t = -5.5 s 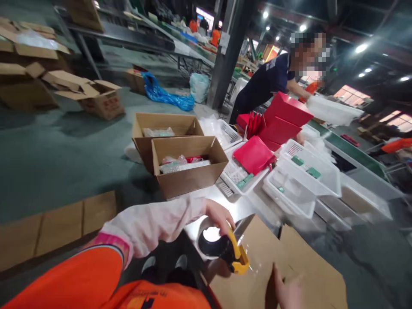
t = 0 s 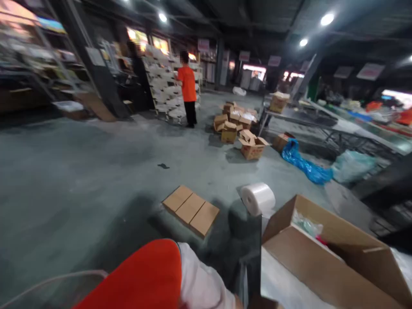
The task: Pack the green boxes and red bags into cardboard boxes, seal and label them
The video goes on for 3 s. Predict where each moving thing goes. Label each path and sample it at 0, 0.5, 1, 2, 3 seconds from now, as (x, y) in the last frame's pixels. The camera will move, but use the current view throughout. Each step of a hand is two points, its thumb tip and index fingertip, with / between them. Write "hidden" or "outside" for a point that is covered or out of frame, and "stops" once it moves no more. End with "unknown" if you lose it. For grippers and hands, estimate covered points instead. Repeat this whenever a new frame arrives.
yellow tape dispenser: hidden hidden outside outside (254, 297)

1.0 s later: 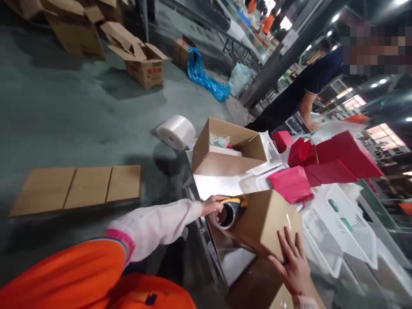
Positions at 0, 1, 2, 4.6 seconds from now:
yellow tape dispenser: (227, 212) (214, 207) (199, 209) (217, 257)
small cardboard box: (269, 225) (246, 217) (246, 213) (260, 282)
left hand: (221, 217)/(232, 204) (205, 210)/(213, 197) (186, 218)/(200, 200) (225, 251)/(236, 247)
right hand: (273, 252)/(283, 232) (243, 198)/(265, 190) (221, 209)/(226, 196) (243, 270)/(246, 260)

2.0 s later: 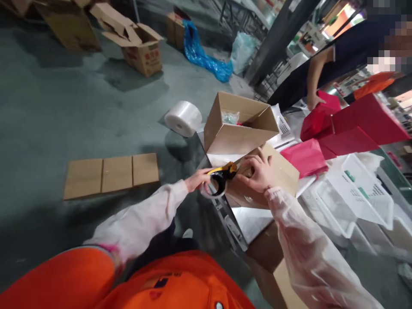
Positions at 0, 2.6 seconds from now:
yellow tape dispenser: (218, 180) (239, 214)
small cardboard box: (263, 179) (278, 236)
left hand: (208, 187)/(217, 174) (246, 209)/(255, 206)
right hand: (239, 177)/(242, 166) (262, 227)/(264, 221)

